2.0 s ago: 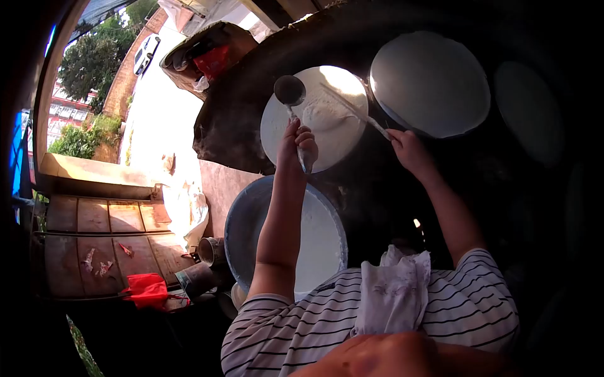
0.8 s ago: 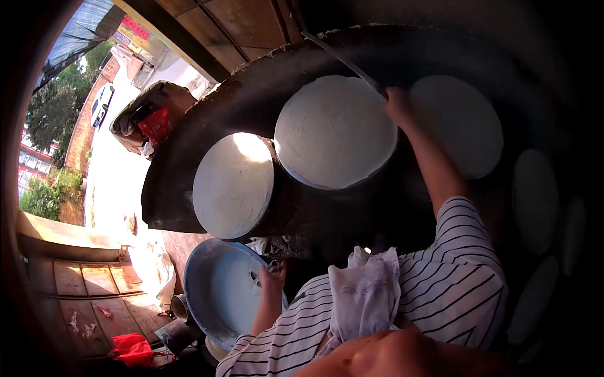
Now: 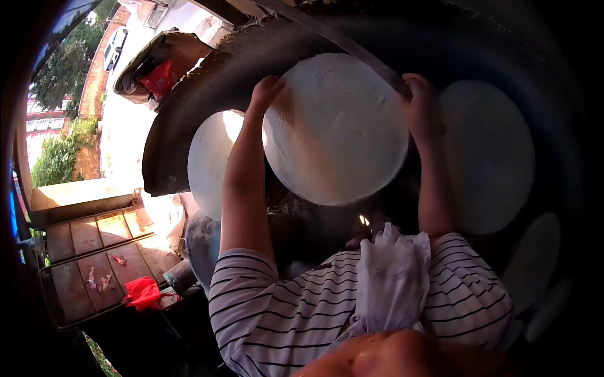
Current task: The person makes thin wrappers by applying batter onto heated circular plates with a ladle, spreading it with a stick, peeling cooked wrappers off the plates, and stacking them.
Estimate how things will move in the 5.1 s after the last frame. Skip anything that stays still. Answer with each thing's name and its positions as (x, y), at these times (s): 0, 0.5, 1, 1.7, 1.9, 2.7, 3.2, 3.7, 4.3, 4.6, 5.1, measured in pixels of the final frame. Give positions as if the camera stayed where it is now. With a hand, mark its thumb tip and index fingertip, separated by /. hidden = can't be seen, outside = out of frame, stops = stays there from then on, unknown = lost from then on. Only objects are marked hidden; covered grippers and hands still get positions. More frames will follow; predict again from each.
long flat spreading stick: (344, 42) (447, 89) (476, 123) (435, 95) (544, 190) (546, 311) hidden hidden hidden outside outside
thin round wrapper: (336, 128) (331, 126) (336, 121) (357, 141) (440, 187) (486, 341) stops
thin round wrapper: (532, 262) (532, 262) (532, 262) (532, 262) (532, 262) (531, 269) (564, 255) hidden (551, 305) stops
left hand: (285, 80)/(283, 78) (238, 144)/(271, 144) (309, 180)/(310, 177) (342, 218)/(350, 209) (379, 245)/(399, 243) (507, 310)/(508, 313) unknown
right hand: (401, 90)/(405, 81) (453, 152)/(457, 148) (457, 203)/(462, 210) (428, 163)/(431, 161) (495, 246)/(496, 242) (518, 323)/(516, 324) unknown

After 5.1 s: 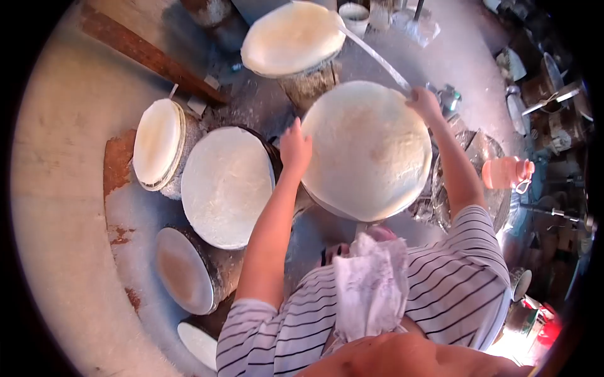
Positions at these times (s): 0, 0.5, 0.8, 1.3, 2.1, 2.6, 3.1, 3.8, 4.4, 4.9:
long flat spreading stick: (379, 59) (449, 66) outside outside (219, 276) outside outside outside outside outside
thin round wrapper: (366, 151) (364, 143) (283, 77) (288, 35) hidden hidden hidden hidden hidden hidden
left hand: (308, 129)/(297, 116) (288, 137)/(287, 140) (210, 68)/(209, 72) (248, 57)/(245, 56) (337, 328)/(327, 331) outside/(369, 376) outside outside outside outside
right hand: (408, 101)/(413, 95) (440, 107)/(447, 107) (352, 28)/(360, 28) (339, 24)/(334, 22) (282, 282)/(282, 285) outside outside outside outside (427, 374)/(411, 371)

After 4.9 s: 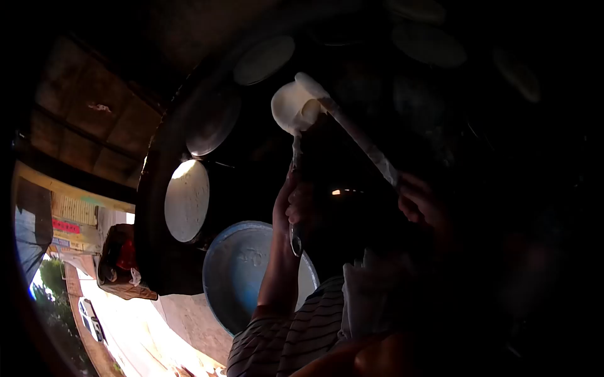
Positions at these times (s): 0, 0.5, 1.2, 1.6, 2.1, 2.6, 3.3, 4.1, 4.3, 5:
metal ladle: (297, 151) (544, 122) (515, 107) (504, 85) (493, 70) (489, 71) (496, 81) (493, 89) (495, 94) (437, 26)
long flat spreading stick: (357, 135) (517, 183) (514, 143) (509, 131) (512, 113) (506, 103) (508, 102) (500, 117) (498, 118) (462, 113)
left hand: (290, 176)/(300, 160) (522, 116)/(518, 122) (499, 116)/(506, 111) (484, 96)/(494, 92) (473, 84)/(482, 77) (466, 94)/(468, 83) (463, 112)/(463, 99) (458, 114)/(458, 104) (458, 119)/(459, 108) (428, 47)/(434, 41)
right hand: (402, 186)/(390, 173) (505, 203)/(510, 195) (490, 155)/(499, 153) (490, 144)/(497, 139) (501, 134)/(506, 129) (508, 131)/(507, 122) (518, 133)/(516, 124) (519, 149)/(515, 137) (515, 157)/(513, 148) (445, 120)/(451, 123)

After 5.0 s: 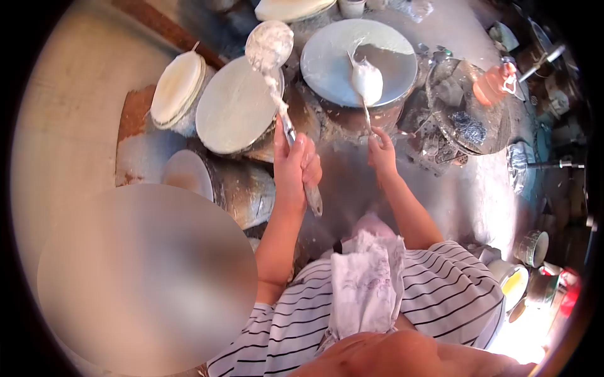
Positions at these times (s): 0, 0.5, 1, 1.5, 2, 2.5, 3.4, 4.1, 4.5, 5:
metal ladle: (281, 106) (286, 107) (356, 58) (375, 32) (362, 25) (349, 51) (185, 141) (167, 190) (163, 193) (159, 217)
long flat spreading stick: (365, 108) (399, 111) (414, 92) (417, 67) (396, 58) (394, 83) (387, 113) (192, 174) (185, 176) (182, 182)
left hand: (298, 137)/(282, 114) (307, 144)/(286, 122) (369, 92)/(351, 72) (388, 61)/(371, 44) (357, 31)/(359, 31) (354, 52)/(349, 61) (176, 152)/(179, 170) (169, 192)/(169, 195) (168, 197)/(163, 189) (166, 221)/(157, 215)
right hand: (369, 138)/(372, 129) (415, 141)/(412, 135) (443, 120)/(436, 113) (430, 104)/(428, 89) (422, 86)/(417, 76) (410, 126)/(407, 117) (404, 133)/(400, 124) (215, 195)/(210, 187) (215, 197)/(206, 190) (202, 184)/(194, 182)

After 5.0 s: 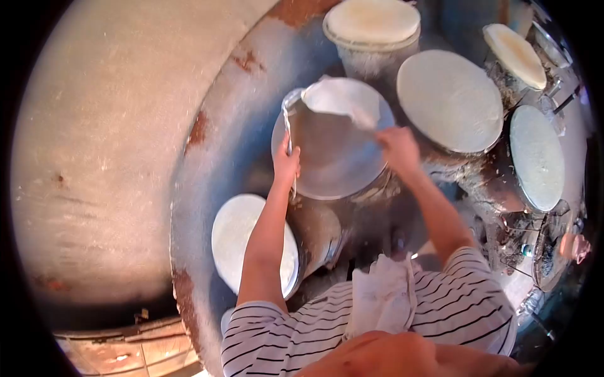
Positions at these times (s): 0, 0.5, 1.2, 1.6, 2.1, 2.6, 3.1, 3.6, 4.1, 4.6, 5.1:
metal ladle: (288, 130) (275, 166) (315, 181) (343, 175) (339, 208) (338, 193) (283, 286) (267, 321) (305, 249) (345, 164) (334, 116)
long flat spreading stick: (363, 121) (346, 97) (315, 114) (306, 110) (339, 137) (356, 133) (312, 205) (348, 216) (375, 133) (378, 119) (401, 111)
left hand: (296, 142)/(286, 125) (294, 180)/(278, 166) (343, 197)/(318, 189) (375, 207)/(351, 195) (380, 240)/(355, 230) (355, 204)/(335, 198) (286, 293)/(295, 307) (271, 327)/(271, 333) (308, 262)/(309, 253) (351, 184)/(340, 163) (324, 127)/(328, 142)
right hand: (388, 144)/(381, 134) (385, 117)/(373, 111) (355, 104)/(345, 107) (345, 95)/(335, 97) (374, 100)/(362, 107) (399, 111)/(387, 111) (322, 224)/(322, 217) (364, 231)/(361, 219) (406, 167)/(400, 166) (397, 132)/(390, 124) (435, 145)/(426, 132)

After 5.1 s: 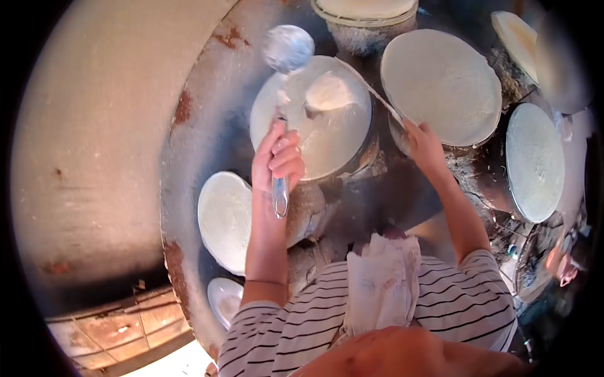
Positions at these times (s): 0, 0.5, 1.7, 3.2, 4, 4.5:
metal ladle: (282, 111) (284, 121) (224, 331) (226, 334) (236, 347) (252, 347)
long flat spreading stick: (377, 96) (344, 117) (248, 298) (220, 315) (213, 306) (221, 317)
left hand: (273, 122)/(273, 139) (281, 117)/(281, 129) (224, 332)/(230, 338) (244, 337)/(230, 337) (251, 344)/(240, 348) (271, 345)/(260, 348)
right hand: (412, 135)/(404, 120) (387, 133)/(379, 125) (276, 304)/(266, 297) (242, 309)/(235, 310) (223, 290)/(222, 294) (222, 296)/(221, 302)

